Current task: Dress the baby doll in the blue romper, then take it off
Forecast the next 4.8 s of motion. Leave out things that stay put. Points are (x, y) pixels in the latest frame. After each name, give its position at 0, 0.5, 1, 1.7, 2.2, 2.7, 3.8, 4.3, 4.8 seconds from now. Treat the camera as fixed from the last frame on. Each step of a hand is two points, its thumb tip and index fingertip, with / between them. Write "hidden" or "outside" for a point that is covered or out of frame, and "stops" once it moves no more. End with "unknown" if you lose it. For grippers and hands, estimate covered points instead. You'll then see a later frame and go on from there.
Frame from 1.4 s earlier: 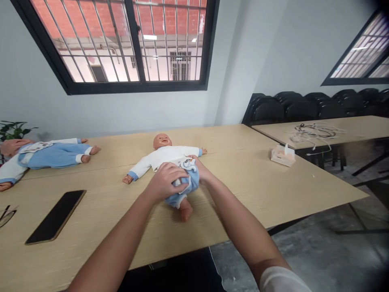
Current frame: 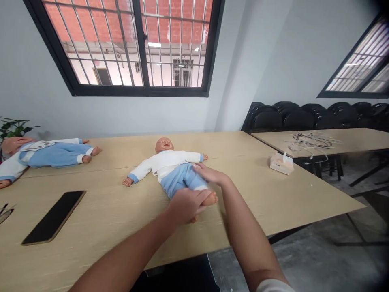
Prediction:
baby doll in white top: (173, 169) (173, 171) (172, 173) (176, 178) (179, 183) (175, 183) (170, 183) (169, 183) (172, 185)
blue romper: (182, 180) (182, 184) (182, 184) (187, 187) (186, 194) hidden (169, 192) (168, 193) (171, 200)
left hand: (205, 204)/(209, 195) (176, 180)/(172, 171) (166, 184)/(169, 177) (161, 180)/(161, 180) (175, 197)/(167, 182) (174, 229)/(173, 220) (144, 252)/(144, 253) (188, 264)/(184, 247) (164, 182)/(162, 175)
right hand: (192, 168)/(193, 164) (190, 181)/(189, 167) (193, 214)/(191, 198) (222, 225)/(220, 222) (174, 253)/(182, 247) unknown

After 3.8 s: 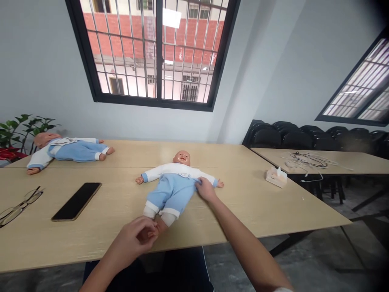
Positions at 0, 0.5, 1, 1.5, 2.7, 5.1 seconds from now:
left hand: (154, 233)/(154, 234) (189, 242)/(186, 230) (170, 181)/(168, 176) (167, 179)/(167, 177) (159, 174)/(162, 168) (150, 177)/(153, 176)
right hand: (197, 182)/(195, 181) (182, 173)/(183, 169) (184, 178)/(182, 177) (175, 172)/(172, 172) (158, 170)/(153, 169) unknown

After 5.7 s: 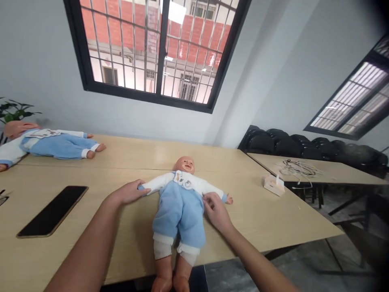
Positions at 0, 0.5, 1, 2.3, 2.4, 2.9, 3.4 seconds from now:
baby doll in white top: (181, 201) (186, 203) (189, 203) (186, 204) (185, 205) (188, 203) (184, 202)
blue romper: (180, 211) (184, 212) (187, 216) (187, 216) (187, 216) (188, 213) (184, 213)
left hand: (151, 189)/(147, 187) (167, 174)/(164, 170) (198, 186)/(201, 185) (197, 183)/(201, 180) (196, 182)/(199, 181) (194, 177)/(197, 176) (195, 175)/(195, 177)
right hand: (203, 201)/(203, 202) (211, 192)/(209, 194) (208, 196)/(207, 196) (225, 192)/(225, 190) (228, 196)/(233, 192) (206, 182)/(204, 169) (203, 179)/(199, 180)

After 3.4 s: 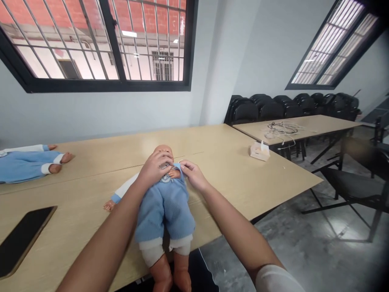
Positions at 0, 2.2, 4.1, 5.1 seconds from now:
left hand: (171, 164)/(172, 165) (159, 147)/(160, 145) (192, 189)/(198, 186) (141, 242)/(140, 240)
right hand: (179, 166)/(176, 167) (183, 173)/(184, 175) unknown

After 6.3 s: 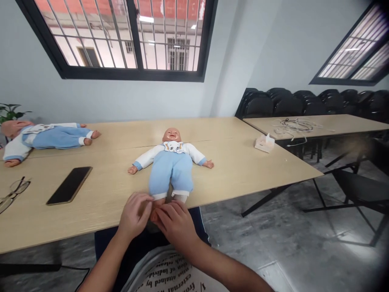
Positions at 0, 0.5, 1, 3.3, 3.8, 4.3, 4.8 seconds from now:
baby doll in white top: (172, 162) (172, 162) (172, 162) (173, 162) (172, 160) (168, 157) (182, 149)
blue romper: (172, 170) (171, 170) (172, 171) (173, 171) (172, 170) (168, 166) (178, 155)
left hand: (150, 203)/(153, 200) (177, 220)/(181, 211) (175, 216)/(178, 211) unknown
right hand: (156, 217)/(154, 212) (190, 196)/(188, 194) (186, 207)/(184, 208) (192, 154)/(190, 159) (188, 155)/(186, 155) (170, 196)/(162, 185) (172, 172)/(171, 165)

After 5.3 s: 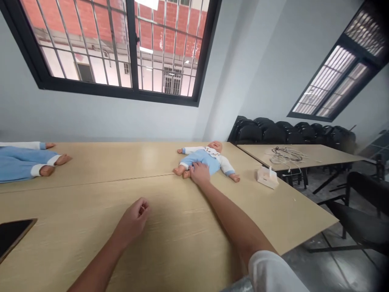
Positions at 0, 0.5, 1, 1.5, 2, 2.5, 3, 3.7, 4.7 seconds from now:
baby doll in white top: (205, 159) (221, 151) (225, 153) stops
blue romper: (201, 161) (217, 153) (220, 155) stops
right hand: (190, 166)/(192, 166) (203, 157)/(205, 155) (192, 179)/(190, 181) (189, 178)/(188, 181) stops

